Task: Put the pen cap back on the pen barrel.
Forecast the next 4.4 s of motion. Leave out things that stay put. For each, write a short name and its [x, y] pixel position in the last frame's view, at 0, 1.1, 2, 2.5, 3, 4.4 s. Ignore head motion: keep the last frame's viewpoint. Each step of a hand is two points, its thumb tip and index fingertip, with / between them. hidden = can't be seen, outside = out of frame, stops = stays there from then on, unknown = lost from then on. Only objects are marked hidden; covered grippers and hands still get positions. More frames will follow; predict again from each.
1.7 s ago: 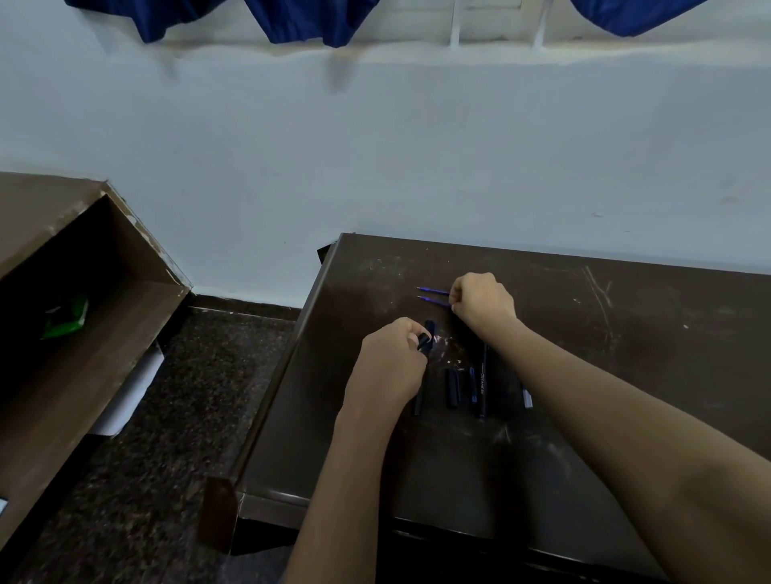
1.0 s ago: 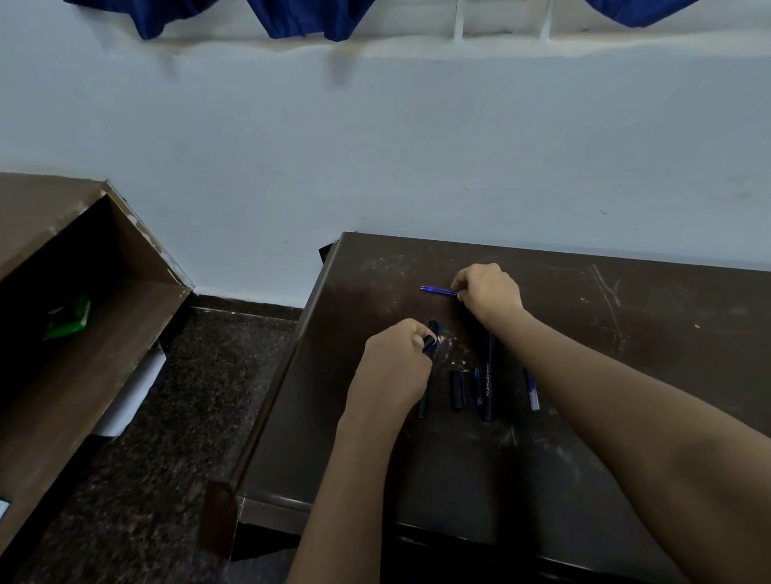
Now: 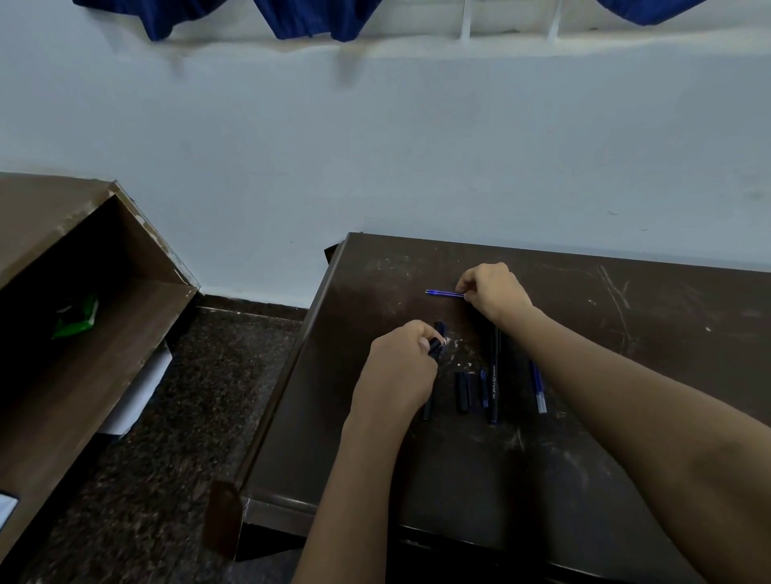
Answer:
black pen barrel: [434, 349] [431, 338] [436, 335] [442, 338] [438, 338] [436, 331]
blue ink refill: [457, 295] [486, 305] stops
blue ink refill: [536, 380] [536, 380] [564, 346] [570, 304] [530, 301] [478, 322]
left hand: [420, 344]/[437, 334] [417, 328]/[429, 336] [421, 331]/[434, 333] [432, 332]/[455, 345] [429, 330]/[452, 341] [426, 325]/[449, 330]
right hand: [471, 293]/[457, 292] [535, 325]/[545, 332] [541, 339]/[551, 359] [502, 305]/[501, 299] [479, 305]/[478, 298] [465, 390]/[471, 365]

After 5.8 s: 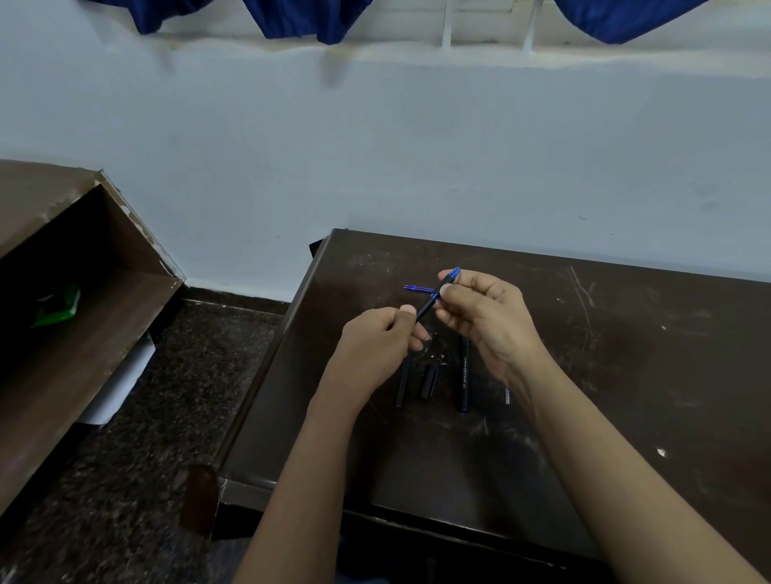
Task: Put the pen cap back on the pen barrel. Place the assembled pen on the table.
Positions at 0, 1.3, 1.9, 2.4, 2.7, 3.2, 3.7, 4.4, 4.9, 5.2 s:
black pen barrel: [416, 318] [412, 317] [403, 317] [414, 324] [418, 320] [416, 323] [388, 316] [399, 319] [408, 324] [407, 322]
black pen cap with blue clip: [429, 382] [429, 382] [429, 382] [429, 382] [429, 382] [429, 382] [432, 359] [436, 333] [456, 284] [464, 278]
black pen grip with blue tip: [445, 285] [447, 285] [448, 283] [447, 286] [446, 285] [442, 291] [409, 292] [423, 297] [431, 304] [431, 299]
left hand: [408, 302]/[427, 334] [403, 293]/[420, 321] [419, 303]/[413, 308] [410, 300]/[425, 330] [414, 307]/[429, 326] [412, 323]/[430, 338] [383, 318]/[396, 327] [392, 321]/[406, 331] [401, 325]/[416, 333] [401, 324]/[418, 335]
right hand: [441, 291]/[436, 279] [437, 290]/[436, 281] [437, 287]/[437, 282] [435, 288]/[436, 288] [433, 288]/[437, 291] [426, 295]/[426, 288] [422, 365]/[431, 348] [434, 328]/[437, 309] [452, 290]/[462, 269] [461, 283]/[475, 264]

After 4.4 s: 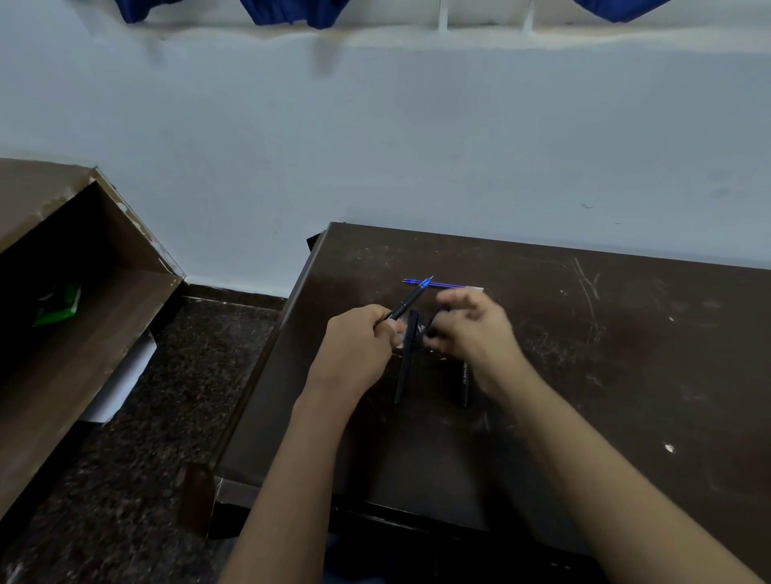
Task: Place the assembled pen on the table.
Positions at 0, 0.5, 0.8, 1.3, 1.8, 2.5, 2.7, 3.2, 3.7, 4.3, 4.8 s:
black pen barrel: [395, 313] [405, 318] [403, 317] [404, 317] [409, 316] [432, 317] [441, 319] [460, 342] [466, 349] stops
black pen cap with blue clip: [434, 328] [454, 276] [461, 269] [432, 284] [437, 287] [438, 284] [441, 293] [458, 323] stops
left hand: [387, 315]/[403, 325] [397, 319]/[412, 327] [397, 318]/[414, 330] [400, 314]/[416, 324] [399, 311]/[412, 317] [409, 317]/[422, 325] [420, 322]/[413, 325] [438, 340]/[425, 332] [454, 341]/[447, 333] [459, 343]/[450, 324] [454, 340]/[451, 322]
right hand: [432, 322]/[435, 303] [449, 282]/[460, 260] [459, 275]/[473, 255] [431, 291]/[435, 264] [434, 293]/[444, 265] [461, 291]/[473, 279] [475, 333]/[483, 314] [465, 361]/[467, 321] [464, 353]/[465, 325] [469, 353]/[473, 327] [466, 353]/[473, 329]

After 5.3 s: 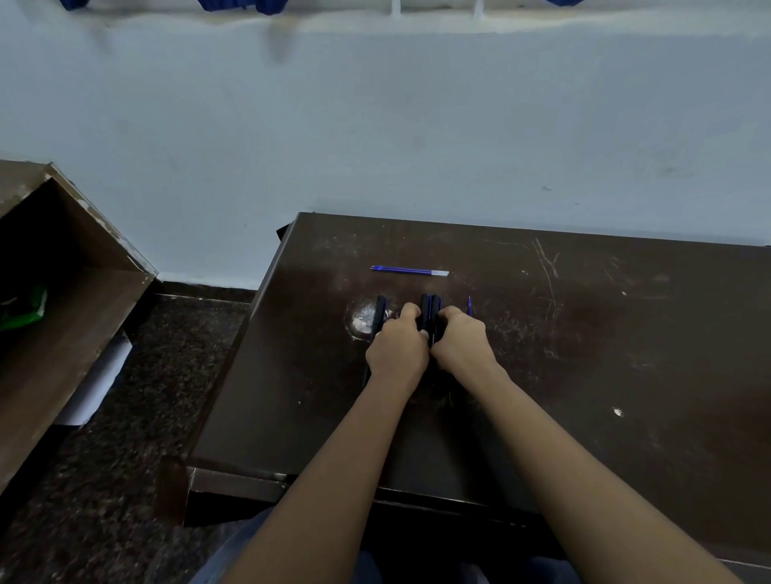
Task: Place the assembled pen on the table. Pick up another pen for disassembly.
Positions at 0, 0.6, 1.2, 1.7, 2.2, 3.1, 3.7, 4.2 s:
black pen barrel: [425, 330] [419, 362] stops
black pen barrel: hidden [379, 335] [388, 324] [387, 301] [385, 291] [347, 283] [376, 293] [372, 290]
black pen cap with blue clip: [381, 311] [382, 309] [403, 302] [404, 277] [406, 268] [400, 323] [396, 355] [396, 355]
black pen grip with blue tip: hidden hidden hidden hidden hidden [373, 260] [400, 276] [398, 265]
left hand: [421, 326]/[417, 308] [390, 335]/[356, 322] [390, 324]/[394, 339] [389, 286]/[399, 281] [401, 284]/[403, 293] [362, 278]/[366, 289] [384, 289]/[387, 323] [389, 282]/[391, 319]
right hand: [434, 337]/[437, 313] [443, 341]/[444, 316] [385, 300]/[395, 316] [392, 283]/[375, 286] [407, 269]/[386, 268] [380, 349]/[385, 339] [386, 274]/[383, 287] [392, 264]/[380, 265]

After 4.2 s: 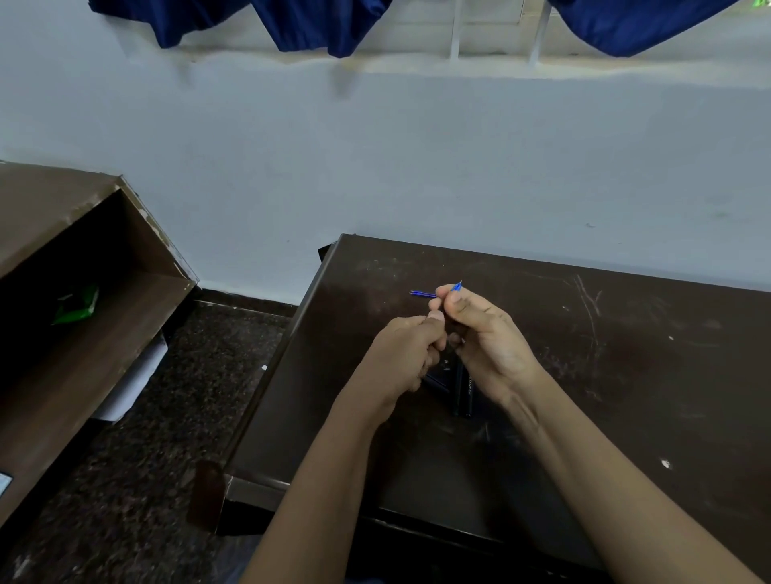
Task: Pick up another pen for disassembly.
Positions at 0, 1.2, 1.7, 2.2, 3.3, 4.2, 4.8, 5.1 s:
black pen barrel: [435, 321] [426, 329] [425, 329] [425, 338] [407, 328] [402, 335] stops
black pen grip with blue tip: [452, 296] [444, 307] [441, 314] [456, 308] [434, 368] stops
blue ink refill: hidden hidden hidden [440, 332] [380, 312] [401, 308] [405, 294] [404, 293]
left hand: [439, 311]/[442, 348] [420, 311]/[424, 326] [421, 316]/[423, 332] [417, 319]/[426, 333] [398, 319]/[404, 326] [398, 323]/[410, 328] stops
right hand: [444, 294]/[431, 293] [429, 305]/[423, 304] [426, 319]/[423, 310] [447, 315]/[441, 299] [409, 320]/[397, 319] [448, 311]/[437, 313] [452, 299]/[442, 288] [455, 296]/[441, 290]

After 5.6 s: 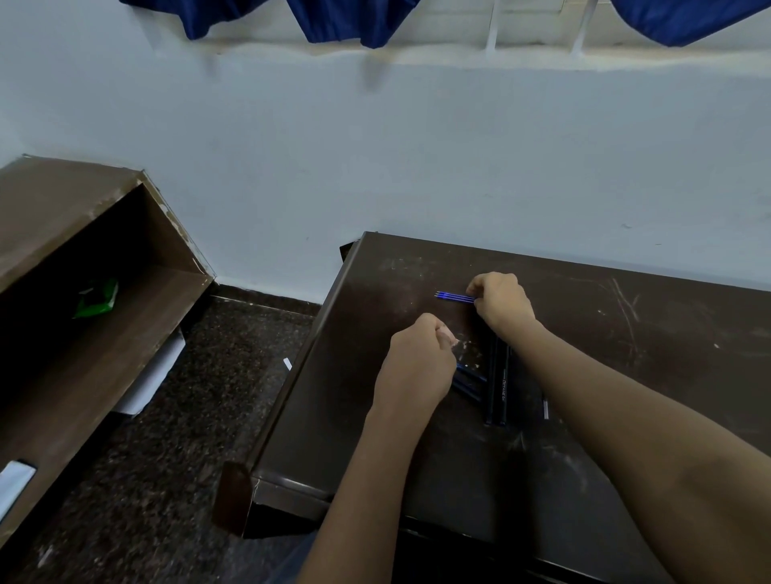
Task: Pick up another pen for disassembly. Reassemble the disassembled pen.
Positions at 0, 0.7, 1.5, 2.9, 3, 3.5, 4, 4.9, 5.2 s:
black pen barrel: [443, 338] [448, 336] [458, 338] [450, 325] [449, 325] [448, 326] [453, 322] [442, 330] [444, 329]
black pen grip with blue tip: [472, 373] [472, 373] [472, 373] [526, 272] [516, 274] [497, 281] [489, 286] [480, 289] [481, 290]
blue ink refill: [460, 300] [495, 312] stops
blue ink refill: [546, 408] [553, 380] [555, 309] [490, 317] [488, 315] [480, 320] hidden hidden hidden
left hand: [439, 326]/[450, 336] [440, 326]/[454, 332] [449, 345]/[464, 345] [441, 322]/[460, 329] [441, 321]/[460, 329] [442, 319]/[459, 329] [447, 308]/[456, 340] [462, 312]/[451, 325] [454, 312]/[453, 328]
right hand: [489, 298]/[470, 291] [535, 367]/[560, 368] [533, 293]/[521, 291] [512, 275]/[510, 268] [504, 277]/[502, 270] [485, 286]/[481, 278] [480, 290]/[475, 284] [469, 295]/[468, 296] [467, 297]/[469, 300]

